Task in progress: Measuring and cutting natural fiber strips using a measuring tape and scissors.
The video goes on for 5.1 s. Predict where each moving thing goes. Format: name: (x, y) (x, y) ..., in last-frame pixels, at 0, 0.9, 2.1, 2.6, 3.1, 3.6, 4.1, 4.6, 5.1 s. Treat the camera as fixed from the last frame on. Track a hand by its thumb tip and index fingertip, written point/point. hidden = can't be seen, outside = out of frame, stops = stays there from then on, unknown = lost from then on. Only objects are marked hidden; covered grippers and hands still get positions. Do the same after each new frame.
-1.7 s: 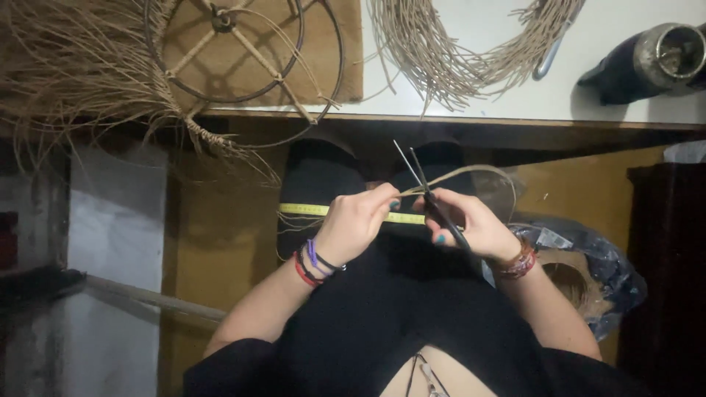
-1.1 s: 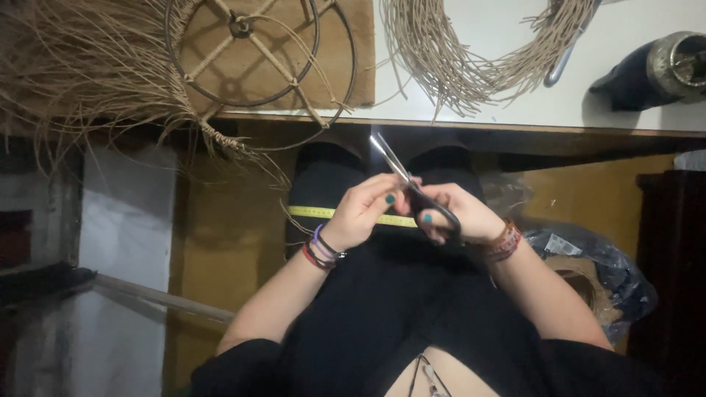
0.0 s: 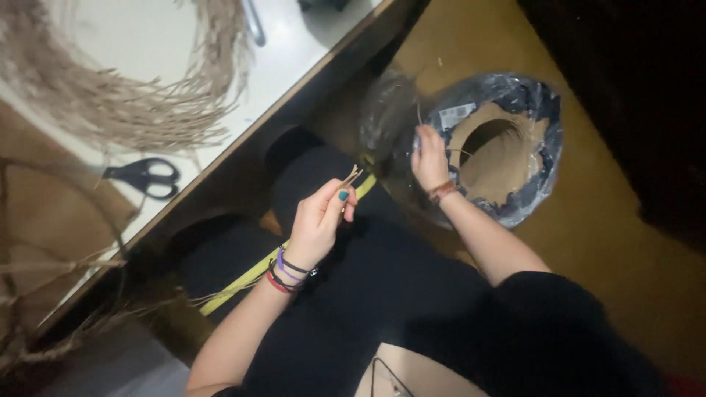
bunch of cut fiber strips: (338, 195) (317, 212) (270, 281) (199, 269) (211, 262) (195, 259) (210, 287) (242, 285) (220, 259)
long fiber strand from spool: (420, 116) (318, 146) (221, 211) (204, 262) (194, 263) (178, 264) (250, 281) (246, 261) (243, 243)
left hand: (343, 190)/(357, 206) (334, 196)/(348, 208) (281, 268)/(300, 275) (196, 259)/(214, 242) (207, 261)/(233, 255) (178, 266)/(212, 264) (38, 361)/(60, 339) (235, 299)/(181, 276) (154, 327)/(165, 324)
right hand: (415, 149)/(415, 128) (353, 183)/(333, 186) (238, 222)/(225, 226) (236, 252)/(250, 272) (228, 259)/(231, 261) (223, 263)/(220, 259) (327, 220)/(320, 223) (274, 262)/(264, 256) (298, 196)/(299, 191)

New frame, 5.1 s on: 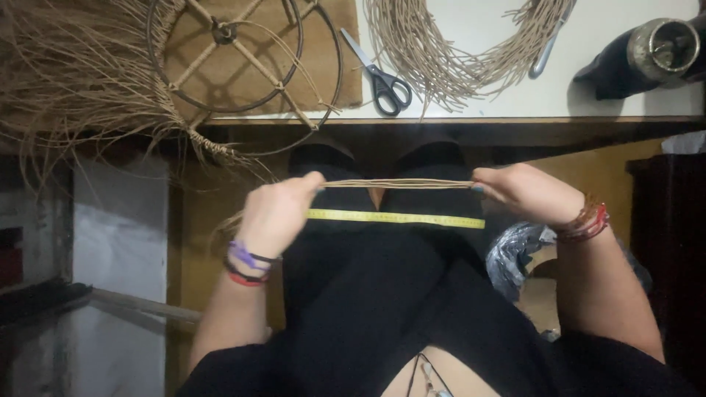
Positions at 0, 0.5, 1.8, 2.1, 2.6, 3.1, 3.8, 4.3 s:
black-handled scissors: (381, 79) (381, 79) (444, 200) (442, 208) (438, 204) (384, 82) (388, 87) (388, 87)
bunch of cut fiber strips: (392, 183) (387, 196) (383, 196) (398, 208) (401, 208) (369, 182) (381, 158) (393, 153)
long fiber strand from spool: (441, 184) hidden (451, 178) (459, 186) (442, 189) (412, 165) (392, 176) hidden
left hand: (315, 187)/(317, 192) (405, 207)/(405, 161) (382, 196)/(388, 207) (395, 207)/(396, 226) (404, 216)/(405, 230) (367, 193)/(380, 195) (382, 162)/(397, 162) (392, 154)/(404, 155)
right hand: (481, 188)/(472, 186) (395, 195)/(402, 182) (442, 237)/(440, 217) (440, 245)/(431, 221) (437, 232)/(426, 224) (401, 105)/(401, 95) (398, 189)/(390, 187) (398, 181)/(386, 183)

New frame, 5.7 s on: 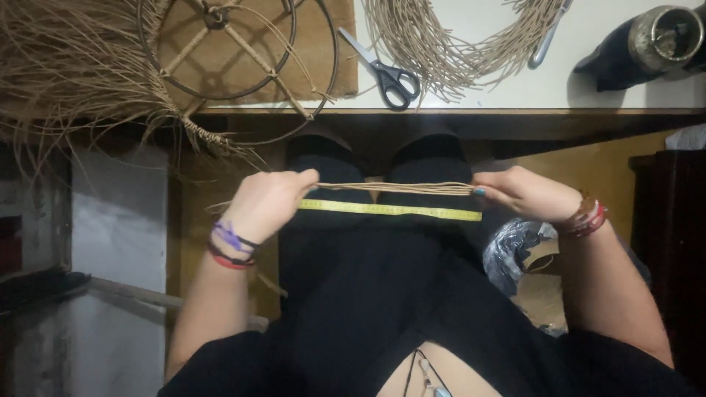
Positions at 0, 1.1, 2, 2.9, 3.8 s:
black-handled scissors: (386, 74) (381, 72) (420, 186) (411, 165) (381, 80)
bunch of cut fiber strips: (388, 187) (360, 162) (380, 177) (358, 174) (383, 172)
long fiber strand from spool: (441, 186) (412, 154) (440, 171) (398, 148) (405, 169)
left hand: (307, 184)/(311, 183) (360, 164)/(364, 167) (383, 177)/(388, 172) (370, 171)/(388, 160) (392, 168)/(397, 180)
right hand: (480, 189)/(484, 199) (403, 96)/(400, 70) (413, 225)/(402, 197) (407, 185)/(404, 180) (434, 171)/(410, 158)

